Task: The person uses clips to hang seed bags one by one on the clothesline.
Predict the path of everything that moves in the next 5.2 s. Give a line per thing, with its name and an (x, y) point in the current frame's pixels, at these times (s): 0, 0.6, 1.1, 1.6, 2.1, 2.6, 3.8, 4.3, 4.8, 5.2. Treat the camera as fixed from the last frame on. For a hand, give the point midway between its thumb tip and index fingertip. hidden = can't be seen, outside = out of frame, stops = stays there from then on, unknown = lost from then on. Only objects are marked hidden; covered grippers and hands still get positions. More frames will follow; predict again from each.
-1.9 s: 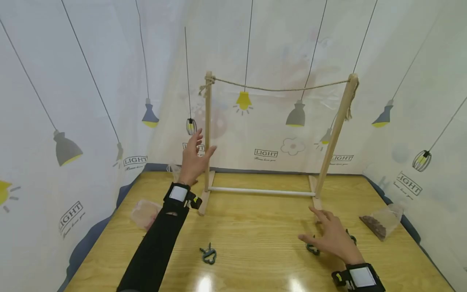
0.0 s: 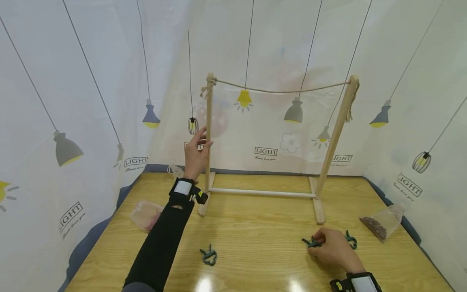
dark green plastic clip: (312, 243) (307, 227) (297, 205) (289, 194) (282, 185) (274, 182) (259, 187) (257, 188) (248, 186) (243, 184)
left hand: (212, 134) (211, 134) (212, 134) (211, 135) (211, 146) (229, 165) (255, 182) (252, 184) (243, 180) (238, 179)
right hand: (306, 239) (301, 225) (294, 204) (285, 193) (279, 186) (269, 183) (258, 188) (258, 188) (264, 182) (281, 176)

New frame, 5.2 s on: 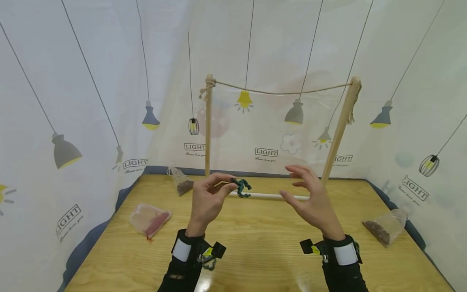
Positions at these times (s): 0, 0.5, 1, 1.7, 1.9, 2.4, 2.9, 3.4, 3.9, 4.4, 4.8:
dark green plastic clip: (242, 187) (240, 187) (237, 182) (235, 182) (235, 182) (233, 181) (234, 182) (232, 182) (229, 179) (225, 171) (221, 154)
mesh bag of brown seeds: (385, 227) (385, 227) (385, 227) (385, 227) (385, 227) (380, 221) (381, 221) (377, 219) (357, 210) (324, 197) (308, 184)
left hand: (237, 181) (235, 181) (231, 177) (230, 176) (229, 176) (228, 176) (228, 176) (227, 176) (223, 174) (219, 166) (216, 149)
right hand: (281, 178) (314, 174) (345, 178) (387, 195) (392, 202) (386, 212) (378, 213) (369, 206) (350, 200) (321, 188) (303, 177)

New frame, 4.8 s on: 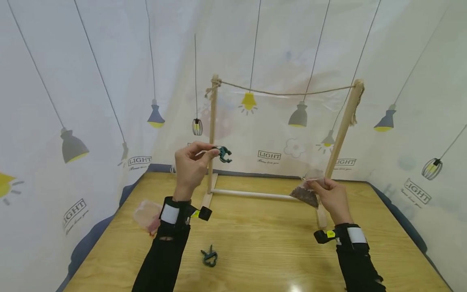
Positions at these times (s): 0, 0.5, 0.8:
dark green plastic clip: (224, 154) (226, 133) (229, 121)
mesh bag of brown seeds: (308, 187) (289, 174) (283, 163)
left hand: (219, 149) (220, 129) (224, 117)
right hand: (305, 179) (287, 166) (278, 156)

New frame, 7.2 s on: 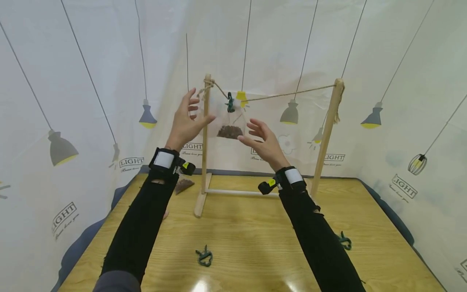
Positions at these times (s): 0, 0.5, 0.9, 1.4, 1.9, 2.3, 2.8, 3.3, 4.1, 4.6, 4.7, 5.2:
dark green plastic clip: (344, 242) (344, 242) (344, 242) (344, 242) (344, 242) (344, 242) (344, 242) (343, 236) (343, 234) (338, 224) (337, 221) (319, 200)
left hand: (207, 104) (209, 122) (209, 124) (209, 125) (208, 125) (208, 125) (208, 125) (208, 125) (208, 125) (209, 124) (208, 124) (206, 129)
right hand: (246, 130) (257, 139) (263, 154) (281, 165) (312, 175) (327, 189) (337, 217) (337, 232) (336, 233) (332, 222) (330, 220) (314, 200)

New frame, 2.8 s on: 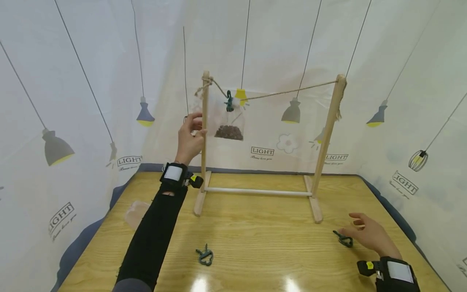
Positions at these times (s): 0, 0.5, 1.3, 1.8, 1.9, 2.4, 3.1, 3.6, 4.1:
dark green plastic clip: (344, 238) (344, 235) (344, 234) (340, 224) (338, 221) (320, 200) (293, 179) (273, 175) (267, 173)
left hand: (207, 123) (207, 124) (207, 123) (208, 122) (207, 122) (205, 128) (232, 152) (256, 168) (264, 176)
right hand: (338, 216) (338, 231) (337, 231) (333, 221) (331, 219) (315, 199) (288, 182) (270, 179) (263, 180)

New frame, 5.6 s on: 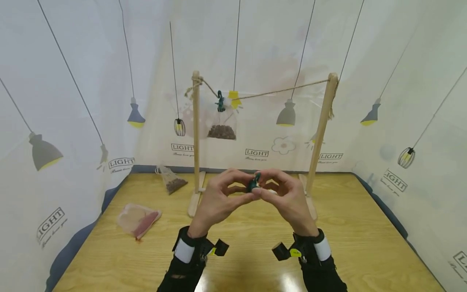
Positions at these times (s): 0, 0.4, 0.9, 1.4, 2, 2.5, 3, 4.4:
dark green plastic clip: (254, 182) (259, 182) (271, 179) (276, 178) (276, 179) (277, 179) (275, 180) (281, 175)
mesh bag of red seeds: (139, 221) (139, 221) (139, 221) (139, 221) (139, 221) (139, 221) (135, 218) (150, 205)
left hand: (255, 186) (248, 181) (225, 165) (193, 158) (141, 173) (121, 197) (123, 211) (150, 193)
right hand: (257, 181) (264, 179) (279, 173) (285, 171) (285, 171) (285, 172) (284, 173) (292, 168)

